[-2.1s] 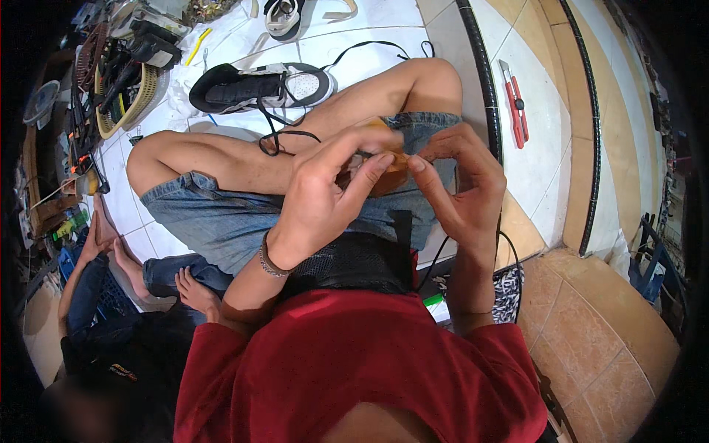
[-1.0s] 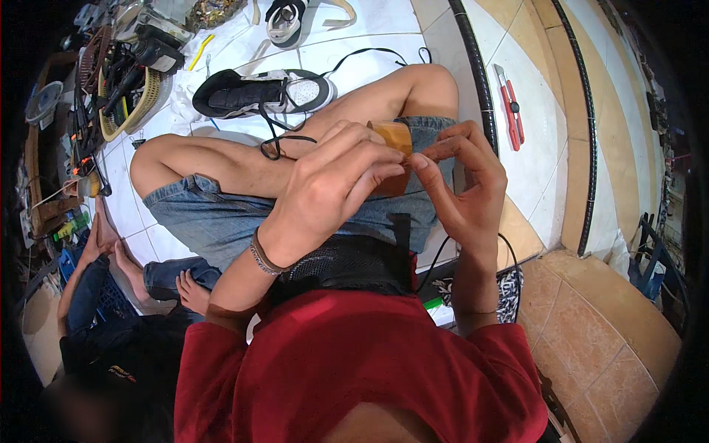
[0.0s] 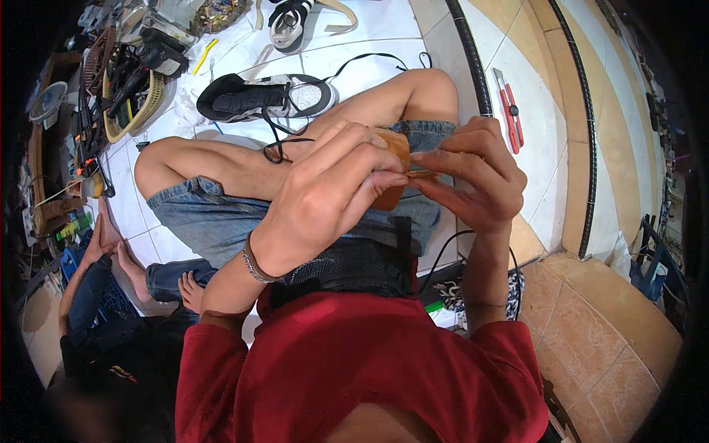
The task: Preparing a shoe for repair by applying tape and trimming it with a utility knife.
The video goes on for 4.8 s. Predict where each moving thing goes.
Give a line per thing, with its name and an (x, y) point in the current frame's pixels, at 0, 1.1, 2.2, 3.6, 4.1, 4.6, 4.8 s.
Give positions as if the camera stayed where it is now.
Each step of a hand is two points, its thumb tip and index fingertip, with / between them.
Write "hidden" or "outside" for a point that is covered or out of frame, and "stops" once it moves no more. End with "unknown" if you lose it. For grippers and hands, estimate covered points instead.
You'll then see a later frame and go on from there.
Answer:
brown packing tape roll: (394, 150) (384, 140) (396, 146) (402, 139) (397, 154) (407, 131) (399, 123)
red utility knife: (510, 113) (510, 113) (510, 113) (510, 113) (510, 113) (526, 109) (468, 147)
black shoelace: (281, 143) (277, 133) (275, 134) (288, 114) (325, 114) (359, 116) (353, 115)
left hand: (387, 178)/(389, 167) (376, 183)/(389, 162) (389, 181)/(406, 159) (384, 173)/(399, 150) (388, 145)/(396, 133) (397, 111)/(389, 102) (385, 104)/(376, 99)
right hand: (411, 187)/(420, 156) (413, 187)/(429, 164) (411, 193)/(433, 163) (417, 178)/(435, 149) (509, 90)/(521, 82) (509, 107)/(520, 104) (464, 141)/(456, 122)

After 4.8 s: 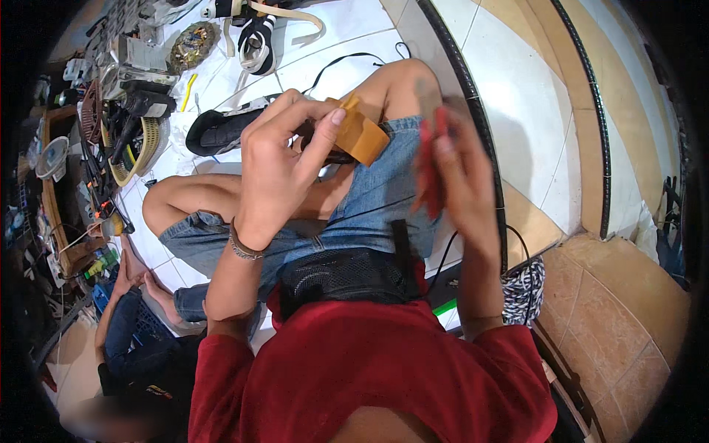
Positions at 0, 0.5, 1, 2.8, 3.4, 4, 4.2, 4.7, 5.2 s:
brown packing tape roll: (360, 135) (327, 130) (358, 122) (345, 82) (333, 79) (337, 74) (337, 73) (334, 71) (332, 76)
red utility knife: (433, 150) (354, 118) (389, 97) (336, 51) (333, 53) (297, 79) (290, 89) (282, 94) (296, 87)
black shoelace: (310, 137) (299, 158) (320, 156) (331, 164) stops
left hand: (339, 119)/(332, 115) (285, 119)/(281, 119) (294, 119)/(294, 118) (301, 97)/(304, 100) stops
right hand: (440, 138)/(431, 116) (332, 140)/(350, 117) (371, 135)/(388, 91) (328, 69)/(346, 67) (338, 73)/(343, 56) (329, 89)/(324, 71) (320, 103)/(312, 81) (316, 103)/(307, 85) (325, 103)/(322, 81)

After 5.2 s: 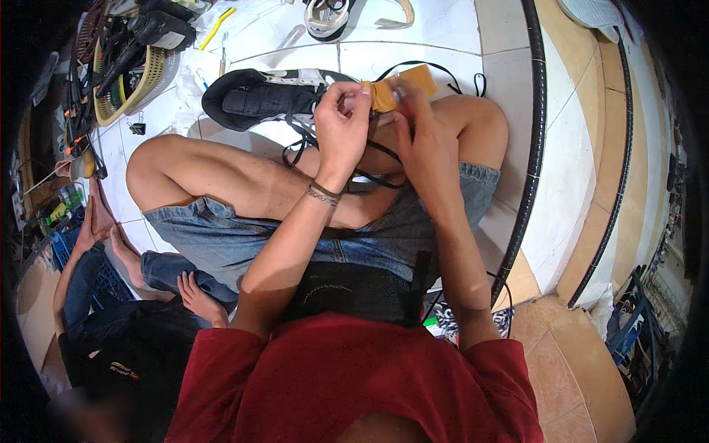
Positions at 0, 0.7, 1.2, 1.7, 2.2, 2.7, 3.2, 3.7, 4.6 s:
brown packing tape roll: (412, 84) (420, 81) (419, 78) (417, 77) (417, 76) (481, 163) (517, 192) (511, 180) (508, 187)
red utility knife: (403, 104) (453, 72) (452, 73) (450, 72) (449, 77) (498, 222) (505, 234) (530, 239) (542, 218)
black shoelace: (374, 177) (387, 157) (389, 151) (389, 150) (395, 154) (369, 180) (385, 186) (376, 177) (365, 177)
left hand: (366, 90)/(364, 94) (391, 86)/(388, 89) (393, 81)/(391, 76) (388, 81)/(387, 76) (403, 88)/(398, 70) (471, 216)/(486, 210) (493, 221)/(512, 206) (496, 216)/(510, 202) (490, 204)/(508, 196)
right hand: (398, 114)/(404, 87) (436, 76)/(452, 67) (430, 74)/(453, 74) (427, 77)/(451, 74) (421, 113)/(444, 89) (461, 199)/(488, 193) (472, 221)/(496, 208) (493, 219)/(509, 207) (510, 209)/(518, 206)

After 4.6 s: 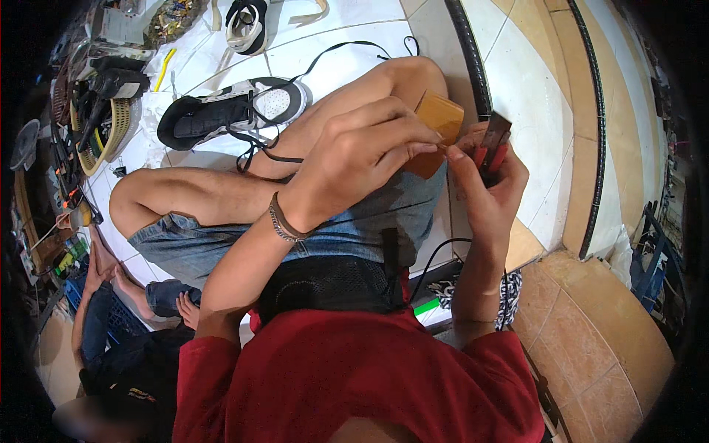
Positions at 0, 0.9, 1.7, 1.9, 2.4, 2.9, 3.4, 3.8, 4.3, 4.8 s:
brown packing tape roll: (435, 125) (443, 134) (444, 135) (440, 132) (440, 131) (421, 176) (427, 147) (428, 148) (432, 148) (440, 147)
red utility knife: (493, 150) (486, 180) (485, 150) (485, 145) (483, 148) (479, 186) (431, 196) (437, 193) (437, 199) (454, 191)
black shoelace: (277, 157) (275, 163) (275, 163) (273, 160) (267, 157) (283, 163) (294, 164) (300, 164) (304, 165) (306, 164)
left hand: (419, 149)/(433, 133) (415, 161)/(430, 151) (432, 153)/(431, 139) (429, 141)/(425, 132) (425, 149)/(422, 134) (413, 148)/(403, 146) (403, 156)/(392, 158) (407, 156)/(397, 159) (413, 152)/(403, 152) (413, 146)/(405, 145)
right hand: (450, 149)/(459, 144) (439, 170)/(453, 149) (448, 148)/(454, 145) (446, 142)/(452, 136) (440, 148)/(449, 135) (466, 185)/(468, 158) (420, 200)/(437, 166) (426, 195)/(438, 164) (420, 197)/(434, 165) (443, 191)/(457, 169)

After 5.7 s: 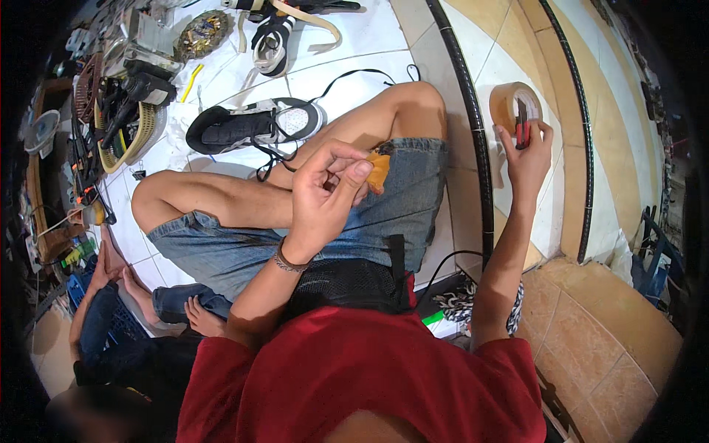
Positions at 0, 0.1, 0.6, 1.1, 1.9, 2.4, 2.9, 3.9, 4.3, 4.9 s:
red utility knife: (522, 130) (534, 141) (366, 67) (349, 74) stops
black shoelace: (284, 163) (277, 162) (268, 155) (255, 148) (259, 156) (258, 157) (261, 156) (264, 156) (264, 156) (273, 161)
small piece of brown tape: (377, 172) (371, 168) (345, 139) (319, 126) (342, 135) (343, 138) (338, 143) (345, 151) (344, 146) hidden
left hand: (367, 163)/(366, 159) (360, 162)/(360, 157) (334, 145)/(332, 142) (316, 139)/(311, 132) (337, 157)/(326, 148) (340, 152)/(331, 138) (336, 152)/(333, 143) (343, 161)/(336, 162) (346, 158)/(342, 154) (351, 171)/(358, 167)
right hand: (507, 124)/(526, 126) (518, 131)/(529, 133) (341, 70)/(344, 61) (325, 147)/(329, 128) (348, 142)/(348, 135) (349, 139)/(349, 131) (346, 140)/(346, 137) (344, 155)/(345, 151) (346, 150)/(348, 144) (350, 160)/(350, 154)

